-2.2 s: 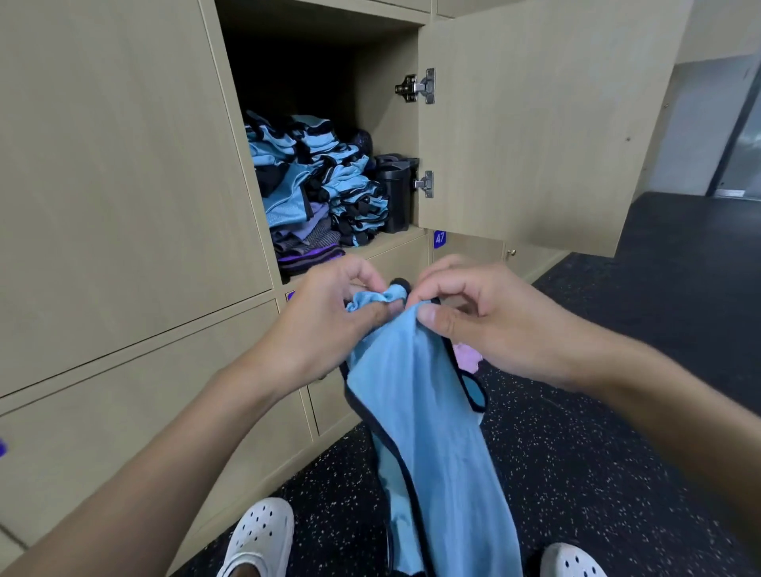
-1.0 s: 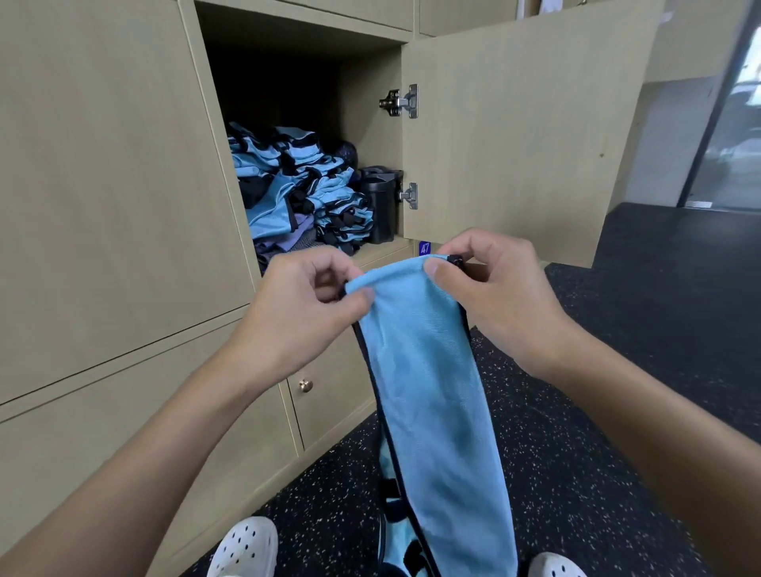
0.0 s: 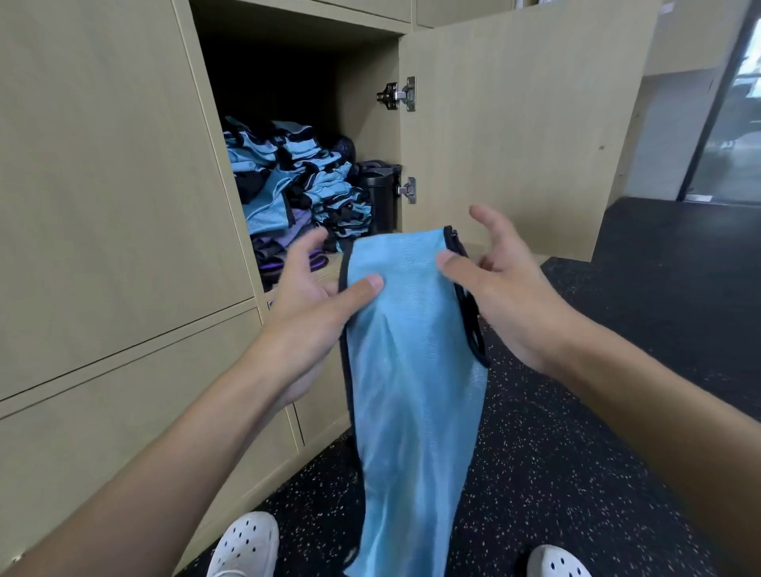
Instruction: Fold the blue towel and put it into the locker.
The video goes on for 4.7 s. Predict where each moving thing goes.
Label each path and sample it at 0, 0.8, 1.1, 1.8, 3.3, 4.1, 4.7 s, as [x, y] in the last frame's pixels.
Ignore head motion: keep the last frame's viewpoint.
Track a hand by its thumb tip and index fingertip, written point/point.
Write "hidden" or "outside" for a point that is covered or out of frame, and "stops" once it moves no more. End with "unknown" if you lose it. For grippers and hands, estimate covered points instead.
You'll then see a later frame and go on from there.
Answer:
light blue cloth with black trim: [411, 387] [433, 412] [439, 418] [386, 387] [405, 394] [403, 397] [420, 389]
left hand: [377, 281]/[334, 231] [426, 341]/[359, 240] [449, 330]/[369, 235] [345, 242]/[277, 203] [347, 298]/[279, 271] [382, 346]/[358, 314] [365, 322]/[359, 330]
right hand: [430, 260]/[464, 204] [441, 277]/[459, 198] [435, 282]/[453, 203] [401, 338]/[424, 238] [425, 294]/[463, 221] [445, 322]/[438, 313] [465, 312]/[475, 320]

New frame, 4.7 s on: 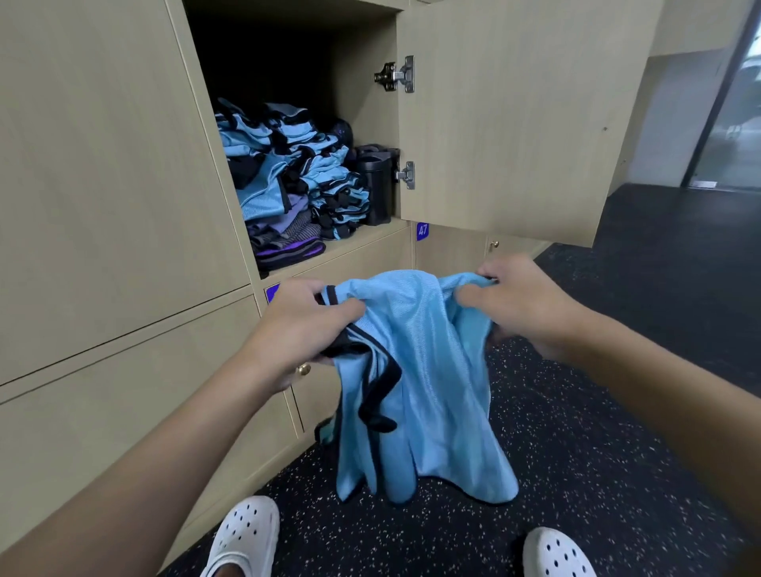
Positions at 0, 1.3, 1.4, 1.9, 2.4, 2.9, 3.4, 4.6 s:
light blue cloth with black trim: [416, 375] [412, 378] [393, 372] [405, 333] [401, 295] [416, 298] [419, 289] [329, 96]
left hand: [361, 308]/[355, 316] [405, 332]/[361, 237] [403, 323]/[370, 246] [408, 295]/[339, 207] [407, 311]/[335, 197] [420, 301]/[353, 200] [408, 317]/[400, 272] [323, 107]/[305, 70]
right hand: [462, 298]/[472, 305] [389, 301]/[414, 242] [394, 332]/[398, 271] [405, 301]/[433, 240] [389, 343]/[408, 213] [414, 333]/[414, 289] [420, 312]/[414, 270] [335, 100]/[335, 80]

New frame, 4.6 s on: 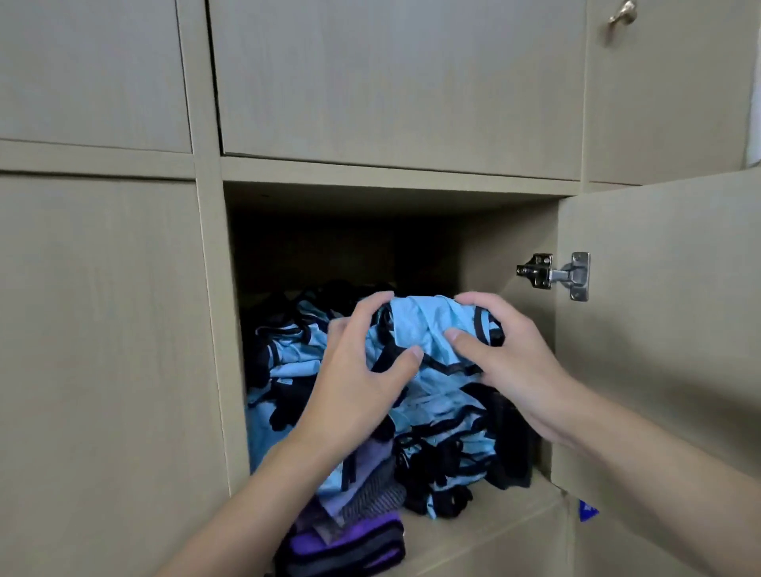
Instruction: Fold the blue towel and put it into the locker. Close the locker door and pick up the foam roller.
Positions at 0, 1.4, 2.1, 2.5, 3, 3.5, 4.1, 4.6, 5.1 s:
light blue cloth with black trim: [434, 333] [371, 311] [380, 301] [380, 303] [380, 303] [380, 303] hidden hidden hidden
wooden locker door number 33: [666, 357] [666, 357] [666, 357] [666, 357] [666, 357] outside [621, 499] [438, 396] [419, 371]
left hand: [424, 345]/[402, 289] [379, 337]/[352, 293] [379, 324]/[355, 276] [475, 323]/[452, 271] outside unknown
right hand: [447, 326]/[450, 297] [377, 328]/[380, 290] [391, 322]/[391, 280] [505, 336]/[508, 289] outside outside outside [292, 515]/[333, 386] [270, 470]/[308, 363]

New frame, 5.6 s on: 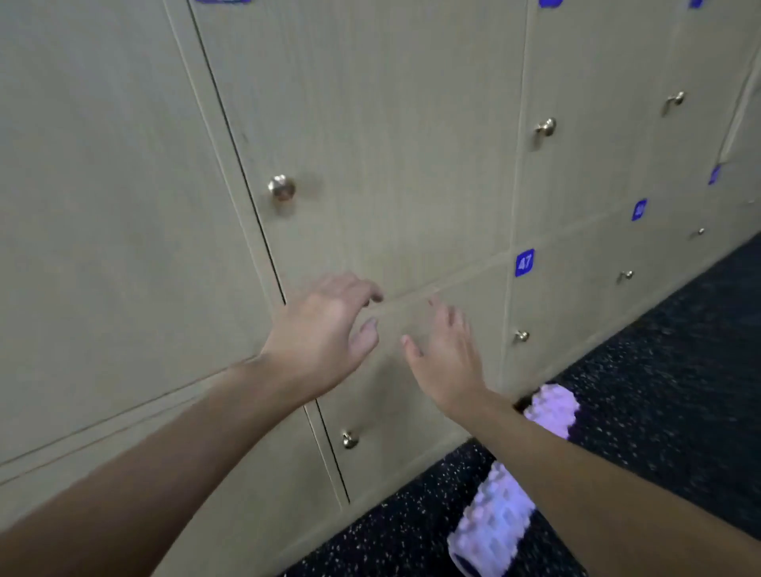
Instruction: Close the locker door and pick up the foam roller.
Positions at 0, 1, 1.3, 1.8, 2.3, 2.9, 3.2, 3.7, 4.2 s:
pink knobbly foam roller: [514, 478] [531, 491] [485, 469] hidden hidden hidden hidden hidden hidden
left hand: [376, 318]/[377, 300] outside/[474, 515] outside/[375, 533] unknown
right hand: [405, 336]/[430, 298] [524, 478]/[575, 489] [464, 450]/[494, 457] unknown

